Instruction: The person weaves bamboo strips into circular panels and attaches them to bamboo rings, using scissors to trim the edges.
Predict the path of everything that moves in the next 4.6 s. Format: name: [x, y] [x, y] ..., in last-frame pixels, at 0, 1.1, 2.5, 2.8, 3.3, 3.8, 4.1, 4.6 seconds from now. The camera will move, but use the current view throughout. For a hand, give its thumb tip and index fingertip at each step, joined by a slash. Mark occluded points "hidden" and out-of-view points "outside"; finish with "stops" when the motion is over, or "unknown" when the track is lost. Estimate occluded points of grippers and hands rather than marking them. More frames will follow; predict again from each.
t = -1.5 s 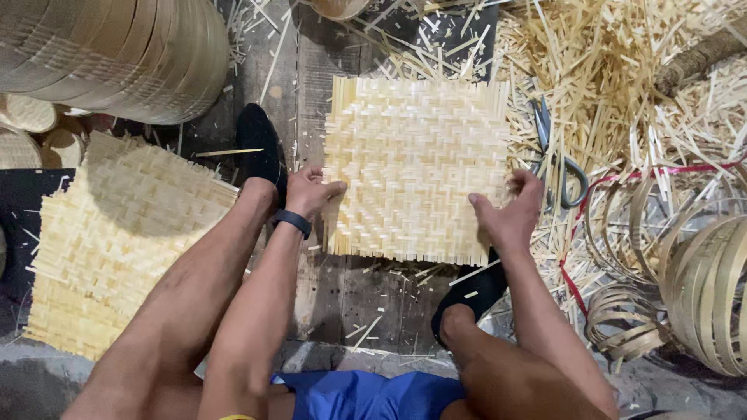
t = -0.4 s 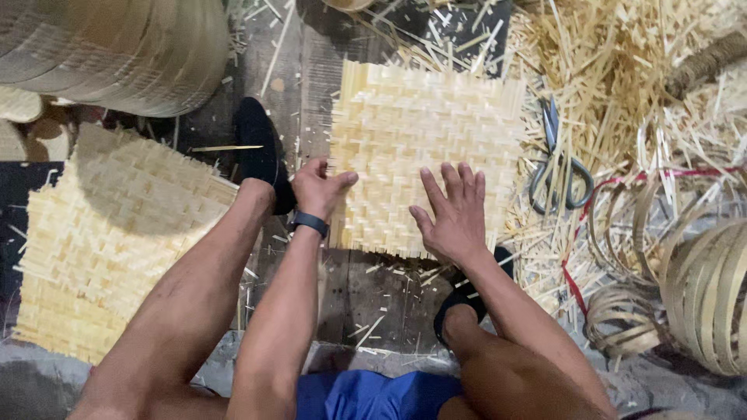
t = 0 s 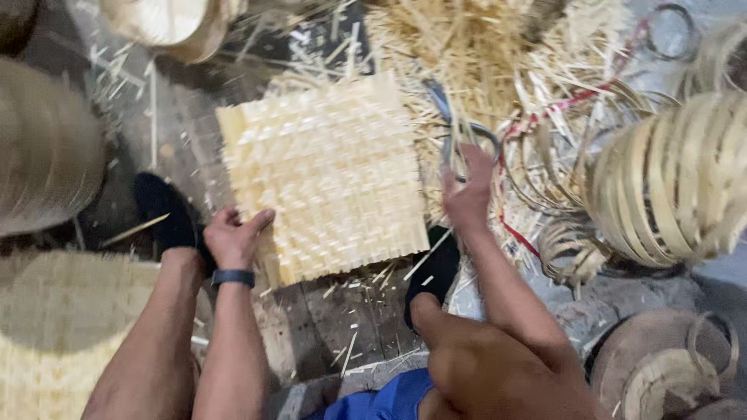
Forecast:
bamboo ring: hidden [674, 131] [393, 217] [346, 167] [356, 195] [341, 184] [327, 189] [329, 189]
left hand: [267, 213]/[245, 211] [425, 158]/[399, 98] [229, 170]/[239, 210] [203, 182]/[232, 202] [217, 191]/[240, 217] [213, 209]/[232, 197] [239, 210]/[237, 212] [258, 212]/[251, 210]
right hand: [445, 173]/[460, 151] outside [536, 101]/[536, 150] [509, 111]/[468, 140] [493, 111]/[478, 153] [455, 128]/[446, 141] [409, 166]/[410, 150] [403, 171]/[408, 158]

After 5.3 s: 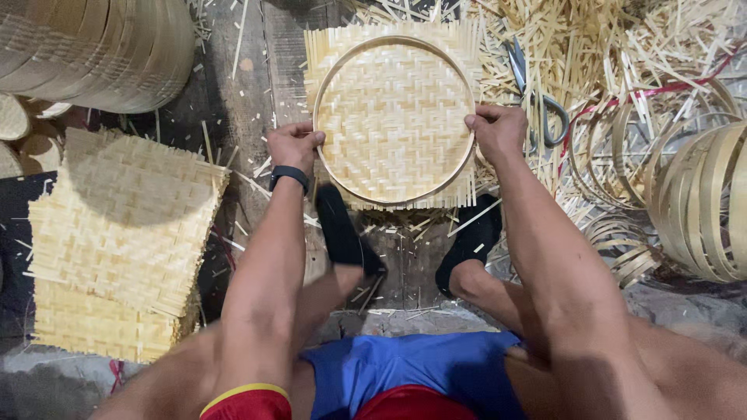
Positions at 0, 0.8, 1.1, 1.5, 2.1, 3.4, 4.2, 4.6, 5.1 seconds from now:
woven bamboo mat: [393, 115] [393, 115] [393, 115] [395, 110] [387, 125] [387, 125] [372, 127] [388, 118] [383, 152]
bamboo ring: [394, 120] [391, 120] [390, 114] [397, 119] [396, 131] [381, 129] [371, 129] [391, 107] [385, 149]
round wooden mold: hidden hidden hidden hidden hidden hidden hidden [397, 80] [387, 145]
left hand: [321, 135]/[316, 128] [318, 139]/[311, 137] [331, 99]/[315, 82] [381, 43]/[380, 37] [383, 36]/[377, 57] [290, 128]/[294, 143] [293, 115]/[313, 118] [274, 69]/[302, 64] [329, 147]/[316, 148]
right hand: [469, 119]/[475, 110] [466, 118]/[471, 110] [385, 179]/[399, 129] [365, 201]/[358, 161] [408, 33]/[412, 51] [529, 37]/[522, 69] [450, 111]/[434, 126] [508, 71]/[472, 78] [437, 147]/[444, 151]

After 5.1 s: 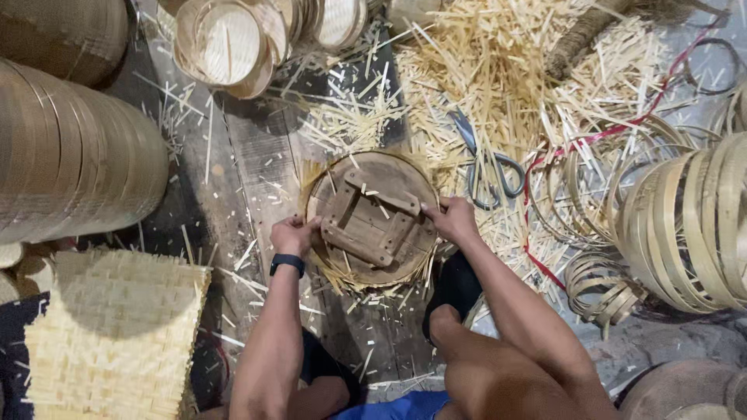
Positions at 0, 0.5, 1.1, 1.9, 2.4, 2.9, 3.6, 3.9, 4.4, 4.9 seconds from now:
large metal scissors: [484, 161] [484, 161] [478, 162] [476, 177] [504, 201] [482, 205] [477, 215] [455, 187] [452, 178] [448, 174]
left hand: [319, 220]/[306, 222] [320, 212]/[290, 208] [398, 186]/[335, 186] [408, 211]/[355, 177] [424, 205]/[389, 188] [466, 213]/[461, 210] [401, 191]/[336, 172] [409, 228]/[383, 179] [411, 233]/[390, 183] [401, 248]/[401, 193]
right hand: [423, 208]/[432, 209] [460, 190]/[469, 185] [495, 172]/[498, 169] [479, 217]/[486, 198] [488, 241]/[468, 229] [477, 235]/[504, 213] [470, 237]/[488, 222] [460, 206]/[477, 182] [450, 197]/[474, 181] [448, 186]/[467, 173]

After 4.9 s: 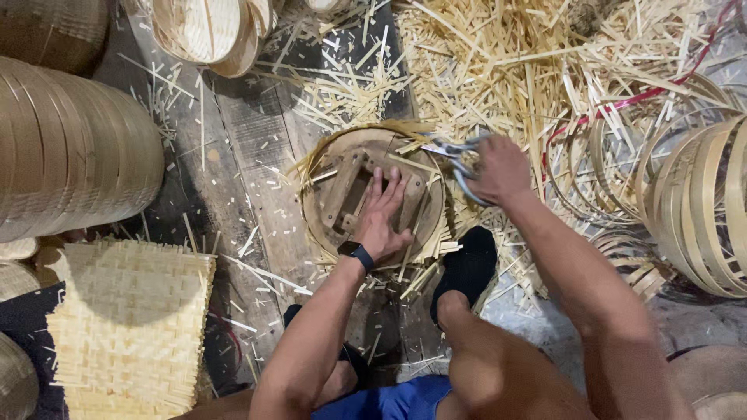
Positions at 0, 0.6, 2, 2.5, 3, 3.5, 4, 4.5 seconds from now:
large metal scissors: [455, 155] [433, 149] [440, 157] [441, 156] [450, 161] [452, 159] [443, 167] [461, 164]
left hand: [408, 234]/[406, 177] [420, 192]/[372, 171] [393, 255]/[395, 204] [421, 203]/[362, 172] [413, 229]/[382, 174] [404, 249]/[393, 186] [414, 203]/[361, 186] [418, 226]/[375, 185]
right hand: [458, 166]/[479, 151] [447, 166]/[469, 150] [453, 169]/[472, 152] [453, 174]/[471, 149] [460, 178]/[477, 156] [456, 173]/[474, 158] [453, 180]/[470, 157] [465, 184]/[486, 161]

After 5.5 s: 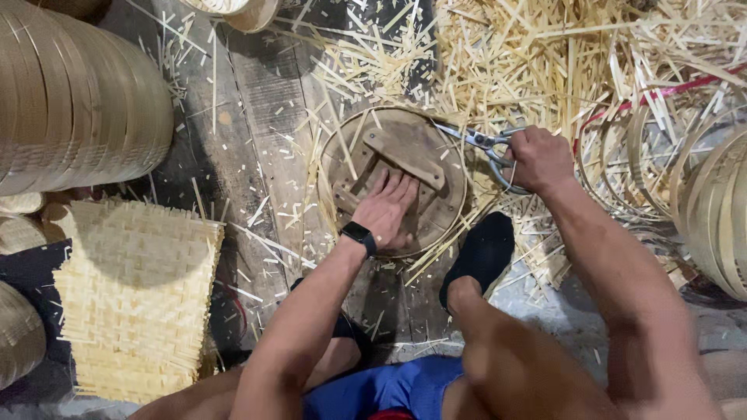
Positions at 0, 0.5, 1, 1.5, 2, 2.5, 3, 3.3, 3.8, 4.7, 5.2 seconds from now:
bamboo ring: [392, 182] [388, 184] [387, 192] [387, 192] [387, 192] [395, 193] [388, 192] [385, 196] [387, 194] [393, 160] [397, 135]
round wooden mold: [392, 182] [388, 184] [387, 192] [386, 191] [386, 191] [395, 193] [388, 192] [385, 196] [387, 194] [393, 159] [412, 150]
large metal scissors: [488, 144] [492, 138] [462, 137] [524, 125] stops
left hand: [404, 239]/[410, 178] [387, 246]/[409, 189] [386, 232]/[413, 207] [447, 232]/[454, 223] [444, 201]/[461, 185] [413, 126]/[402, 126] [375, 120]/[364, 128] [321, 170]/[315, 173] [327, 217]/[325, 226] [356, 209]/[346, 211] [350, 204]/[333, 176]
right hand: [495, 157]/[514, 144] [496, 160]/[518, 145] [486, 153]/[493, 139] [514, 156]/[553, 130] [462, 182]/[460, 180] [455, 182]/[459, 181] [450, 186]/[457, 184] [448, 201]/[452, 201] [451, 201]/[457, 202] [456, 186]/[471, 172] [413, 162]/[414, 144]

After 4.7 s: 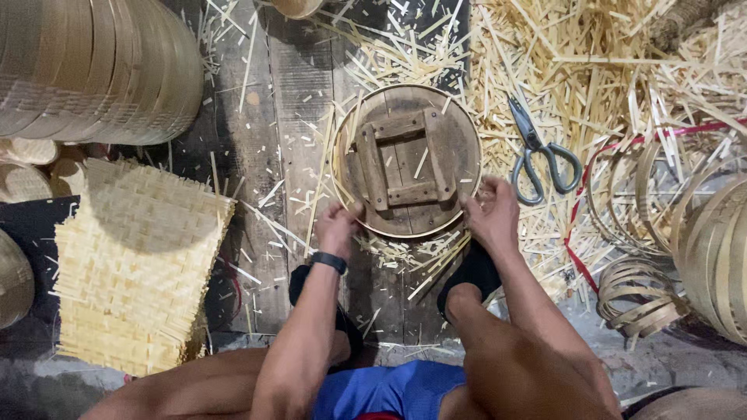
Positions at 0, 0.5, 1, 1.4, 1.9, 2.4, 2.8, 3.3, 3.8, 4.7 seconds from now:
woven bamboo mat: hidden [422, 117] [336, 98] [371, 155] [391, 149] outside outside outside hidden hidden
bamboo ring: [406, 161] [424, 125] [336, 98] [371, 155] [394, 150] outside outside outside hidden hidden
round wooden mold: [406, 161] [437, 147] [476, 189] [358, 182] stops
woven bamboo mat: [142, 249] [142, 249] [142, 249] [142, 249] [142, 249] [142, 249] [142, 249] [142, 249] [132, 253] [215, 188]
left hand: [361, 207]/[351, 208] [366, 190]/[353, 161] [232, 99]/[243, 97] [284, 105]/[282, 136] [458, 207]/[454, 178] [159, 88]/[165, 88] outside outside [220, 253]/[181, 234] [261, 281]/[264, 237]
right hand: [464, 196]/[479, 184] [431, 159]/[433, 144] [520, 195]/[486, 177] [457, 208]/[449, 217] [474, 223]/[475, 224] [475, 212]/[477, 213] [475, 210]/[476, 210] [477, 209]/[479, 209] [480, 208]/[479, 207] [483, 196]/[475, 196]

